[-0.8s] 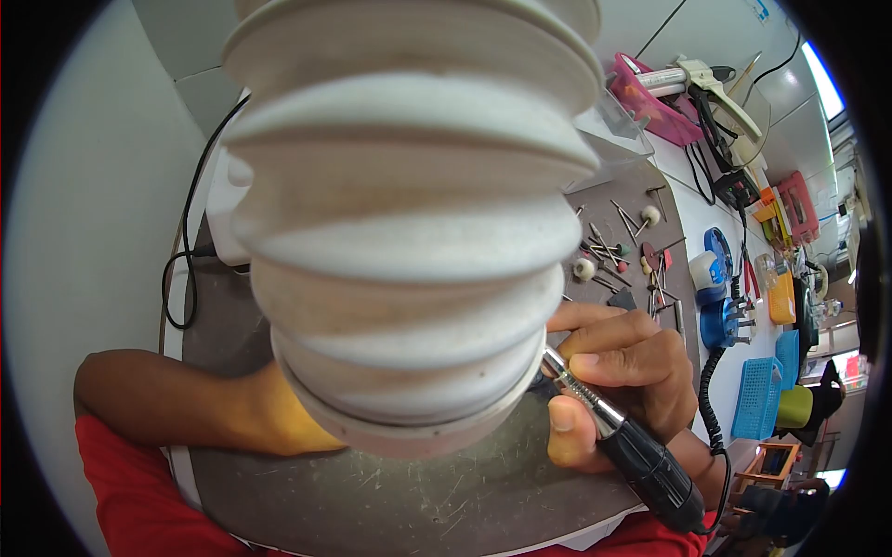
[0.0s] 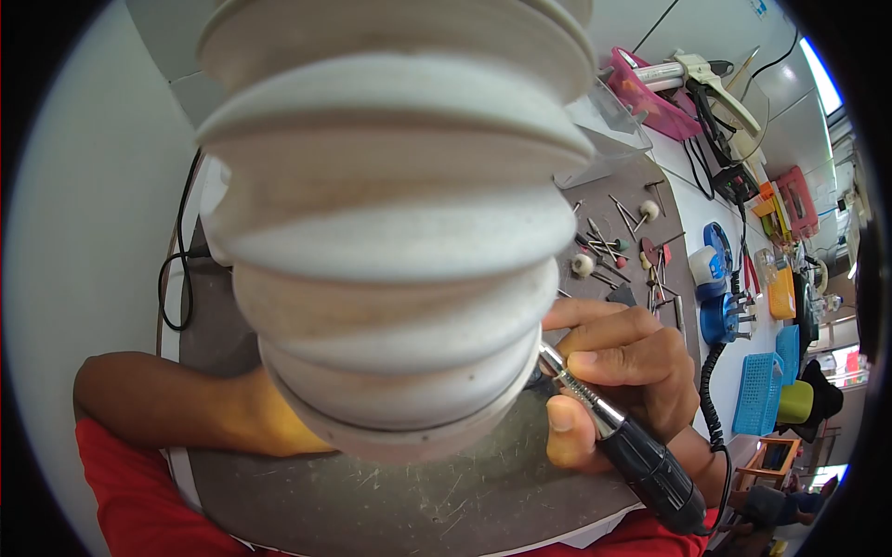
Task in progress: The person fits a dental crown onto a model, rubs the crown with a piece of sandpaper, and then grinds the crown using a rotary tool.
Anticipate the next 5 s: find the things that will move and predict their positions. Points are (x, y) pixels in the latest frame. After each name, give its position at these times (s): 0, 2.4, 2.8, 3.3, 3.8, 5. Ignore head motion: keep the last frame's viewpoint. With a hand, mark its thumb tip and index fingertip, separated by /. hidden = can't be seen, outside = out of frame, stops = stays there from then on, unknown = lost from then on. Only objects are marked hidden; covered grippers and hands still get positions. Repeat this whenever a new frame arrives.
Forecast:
right hand: (531, 417)/(579, 353) (536, 417)/(582, 353) (535, 417)/(580, 355) (533, 419)/(579, 352) (542, 423)/(588, 358) (538, 395)/(591, 353)

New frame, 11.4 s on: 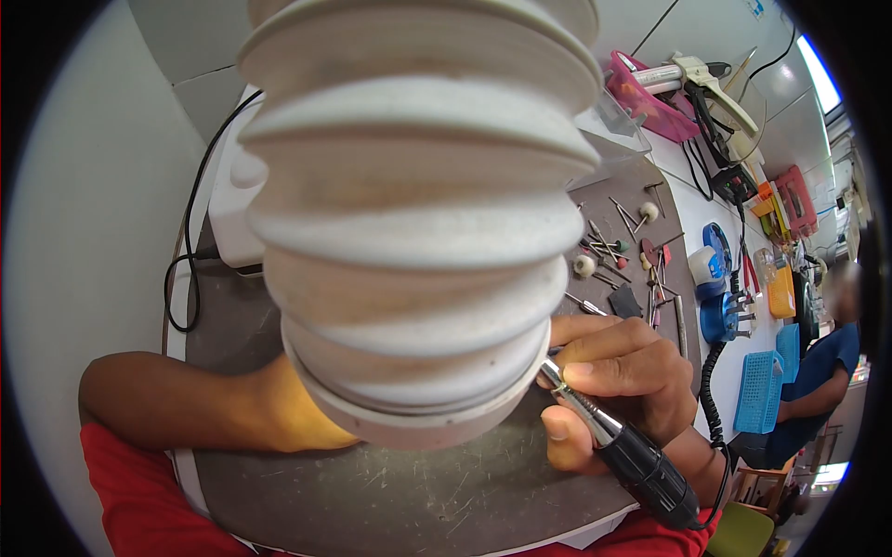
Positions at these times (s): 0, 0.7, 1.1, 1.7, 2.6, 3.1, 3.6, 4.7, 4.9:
black rotary tool handpiece: (629, 454) (642, 438) (787, 373) (686, 417) (692, 365) stops
small ivory dental crown: hidden hidden (508, 330) hidden hidden hidden hidden hidden (520, 346)
left hand: (467, 379)/(465, 344) (472, 378)/(466, 339) (502, 333)/(505, 308) (506, 318)/(495, 284) (494, 313)/(487, 297) (497, 320)/(494, 293) (509, 326)/(501, 305) (514, 341)/(514, 321) (512, 365)/(513, 339)
right hand: (523, 418)/(572, 371) (539, 407)/(585, 348) (761, 290)/(723, 273) (659, 445)/(694, 391) unknown

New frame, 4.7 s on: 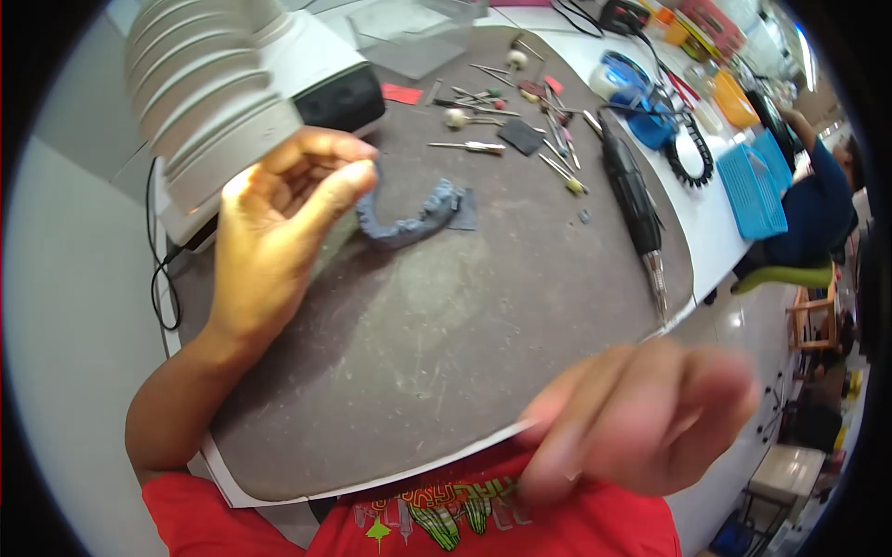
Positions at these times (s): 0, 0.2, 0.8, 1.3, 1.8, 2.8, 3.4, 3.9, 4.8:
small ivory dental crown: hidden (382, 180) (386, 188) (388, 213) (394, 214) (398, 215) (398, 215) (407, 188) (388, 156)
blue dental arch model with crown socket: (407, 230) (407, 230) (393, 209) (397, 208) (399, 211) (400, 212) (407, 208) (407, 190) (385, 168)
left hand: (367, 174)/(368, 164) (382, 197)/(374, 178) (380, 208)/(373, 186) (389, 236)/(377, 204) (397, 239)/(386, 208) (377, 246)/(369, 213) (383, 239)/(377, 212) (383, 228)/(387, 172) (375, 212)/(371, 155)
right hand: (742, 406)/(644, 486) (617, 252)/(561, 184) (446, 222)/(427, 188) (469, 221)/(443, 159) (465, 232)/(438, 176) (460, 229)/(435, 177) (450, 228)/(421, 179) (490, 195)/(467, 149) (487, 215)/(465, 174)

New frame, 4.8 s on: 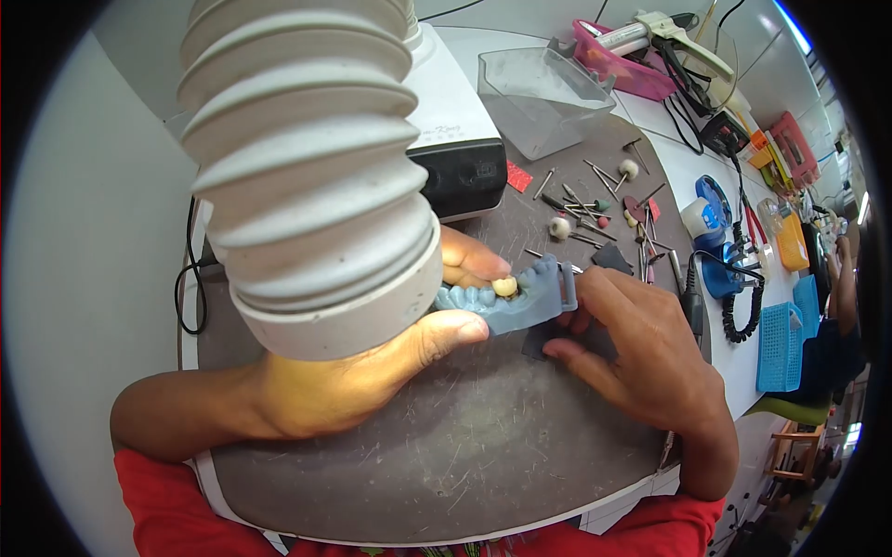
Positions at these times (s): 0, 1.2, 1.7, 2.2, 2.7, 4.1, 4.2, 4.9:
small ivory dental crown: (505, 285) (491, 336) (492, 349) stops
blue dental arch model with crown socket: (502, 305) (502, 341) (509, 363) stops
dark sandpaper piece: (541, 341) (587, 311) (535, 340) (513, 395) (526, 350) (514, 354) (527, 325) (529, 324)
blue opposing dental model: hidden (493, 256) (515, 281) (523, 280) stops
left hand: (472, 341)/(487, 276) (437, 338)/(486, 299) (469, 356)/(484, 333) (462, 363)/(476, 339) (469, 370)/(477, 337) (478, 365)/(485, 331) (484, 367)/(495, 334) (477, 358)/(481, 331)
right hand: (561, 350)/(559, 307) (619, 312)/(596, 296) (572, 338)/(552, 331) (533, 401)/(533, 386) (552, 349)/(541, 340) (533, 353)/(519, 323) (531, 359)/(508, 336) (524, 354)/(520, 345)

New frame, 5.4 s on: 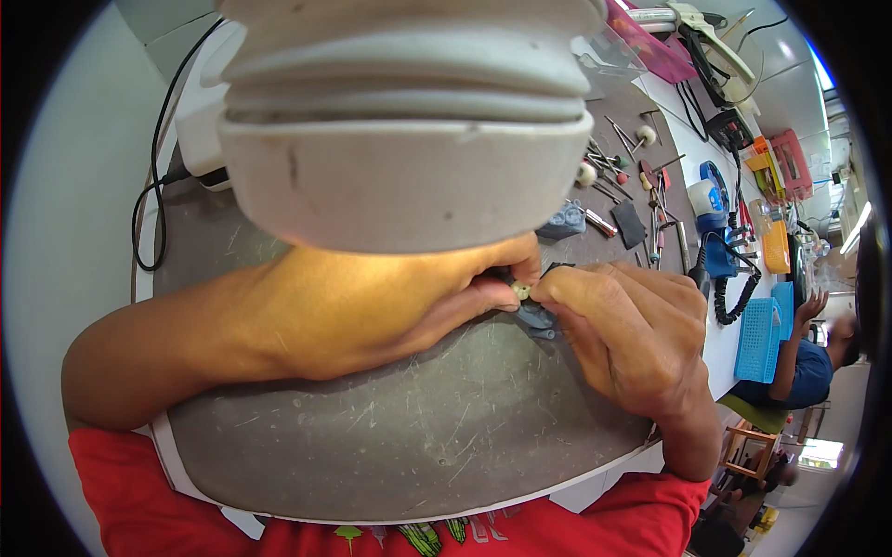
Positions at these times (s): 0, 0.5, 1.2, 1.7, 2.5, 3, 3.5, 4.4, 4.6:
small ivory dental crown: (520, 291) (522, 290) (520, 291) (519, 290) (496, 262) (510, 274) stops
blue dental arch model with crown socket: (537, 319) (537, 318) (535, 317) (536, 311) (541, 299) (519, 332) stops
dark sandpaper piece: (555, 270) (550, 274) (539, 293) (625, 226) (615, 253) (559, 275) (532, 279) stops
left hand: (478, 319)/(492, 279) (480, 318)/(493, 282) (477, 315)/(488, 278) (485, 324)/(511, 268) (491, 311)/(567, 187) (471, 299)/(488, 254) (467, 295)/(482, 263) (462, 296)/(470, 264) (460, 295)/(456, 267)
right hand: (550, 318)/(541, 272) (546, 297)/(553, 289) (548, 303)/(557, 285) (615, 252)/(619, 251) (624, 245)/(630, 238) (587, 272)/(588, 257) (564, 297)/(555, 275) (550, 281)/(544, 251) (549, 286)/(543, 255)

